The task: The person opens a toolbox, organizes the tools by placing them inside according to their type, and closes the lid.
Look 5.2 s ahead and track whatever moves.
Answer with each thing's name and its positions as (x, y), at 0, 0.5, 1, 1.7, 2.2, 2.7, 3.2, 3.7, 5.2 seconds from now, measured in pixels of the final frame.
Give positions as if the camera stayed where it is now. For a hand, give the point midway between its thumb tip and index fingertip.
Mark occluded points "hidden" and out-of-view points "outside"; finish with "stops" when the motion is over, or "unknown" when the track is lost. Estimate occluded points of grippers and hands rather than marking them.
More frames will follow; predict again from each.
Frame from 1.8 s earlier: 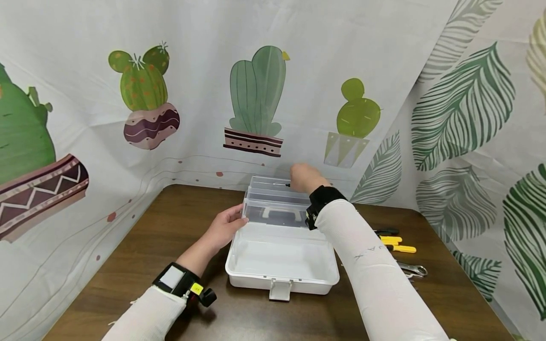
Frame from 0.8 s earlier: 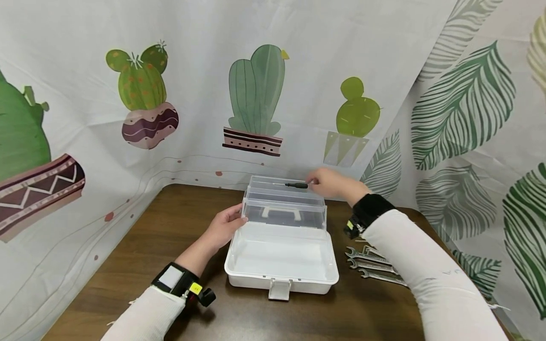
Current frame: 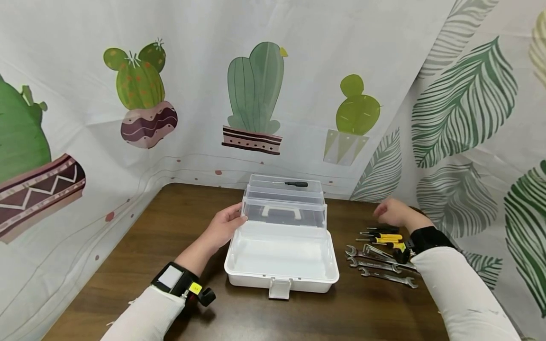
small black screwdriver: (382, 228) (382, 228) (377, 228) (377, 226) (377, 227) (377, 226) (377, 224) (379, 222) (362, 142)
right hand: (373, 218) (379, 227) (378, 228) (379, 228) (379, 227) (379, 228) (380, 227) (382, 225) (362, 146)

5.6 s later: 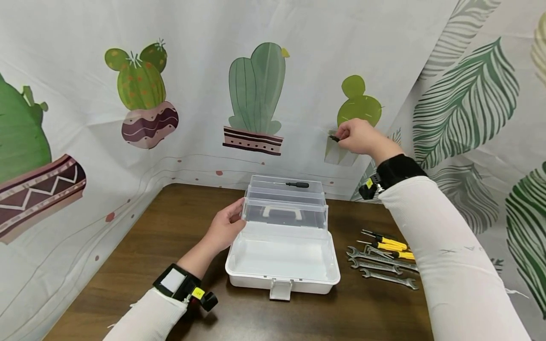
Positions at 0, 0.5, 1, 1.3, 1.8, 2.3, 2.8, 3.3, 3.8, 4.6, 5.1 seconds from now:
small black screwdriver: (335, 138) (300, 156) (292, 179) (292, 184) (291, 184) (290, 184) (290, 186) (290, 186) (294, 188) stops
right hand: (334, 141) (302, 159) (295, 181) (295, 184) (296, 185) (294, 184) (293, 184) (294, 185) (306, 187) (367, 209) (374, 231)

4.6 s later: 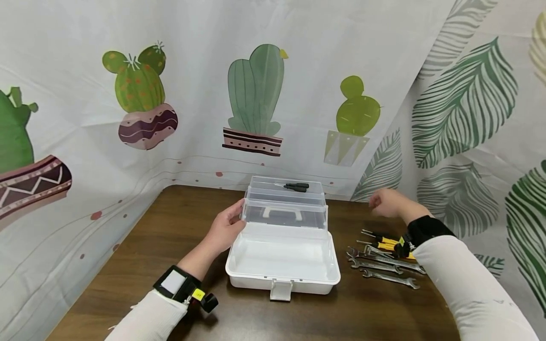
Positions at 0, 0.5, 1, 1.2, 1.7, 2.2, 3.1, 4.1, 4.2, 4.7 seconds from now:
small black screwdriver: (379, 234) (377, 234) (376, 230) (376, 230) (376, 231) (377, 230) (381, 195) (313, 165) (307, 169) (290, 182)
right hand: (367, 209) (374, 231) (375, 233) (376, 233) (375, 232) (375, 232) (375, 197) (312, 166) (305, 169) (293, 183)

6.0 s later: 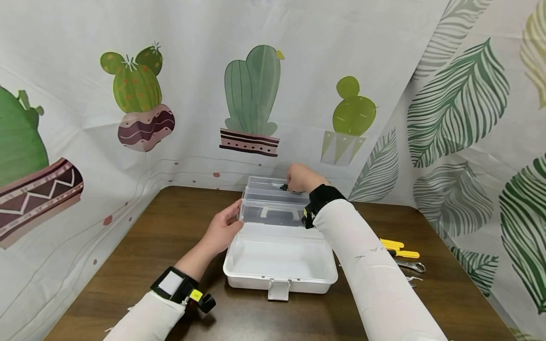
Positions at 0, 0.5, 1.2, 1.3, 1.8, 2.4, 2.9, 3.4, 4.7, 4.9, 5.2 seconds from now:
right hand: (288, 188) (290, 187) (286, 189) (284, 190) (315, 202) (363, 224) (376, 234) (377, 237) (381, 238) stops

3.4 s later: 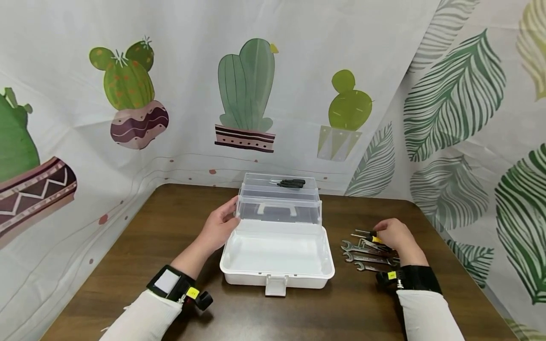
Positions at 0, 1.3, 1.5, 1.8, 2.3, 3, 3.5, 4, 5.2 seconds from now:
yellow-handled screwdriver: (376, 234) (378, 231) (379, 230) (382, 228) (382, 222) (374, 213) (361, 208) (345, 202) (288, 181)
right hand: (374, 232) (377, 233) (379, 231) (380, 229) (378, 224) (369, 216) (358, 212) (341, 207) (288, 181)

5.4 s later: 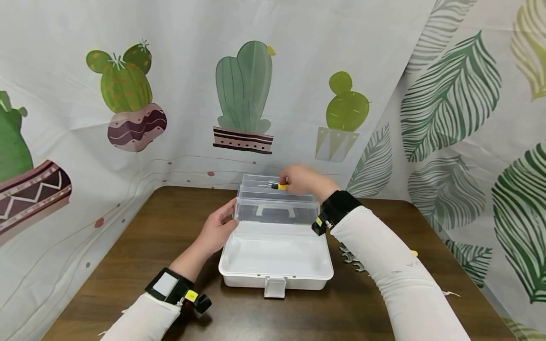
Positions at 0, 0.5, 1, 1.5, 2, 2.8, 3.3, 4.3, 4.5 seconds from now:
right hand: (281, 187) (278, 190) (284, 191) (290, 193) (291, 191) (300, 192) (364, 209) (376, 244) (375, 243)

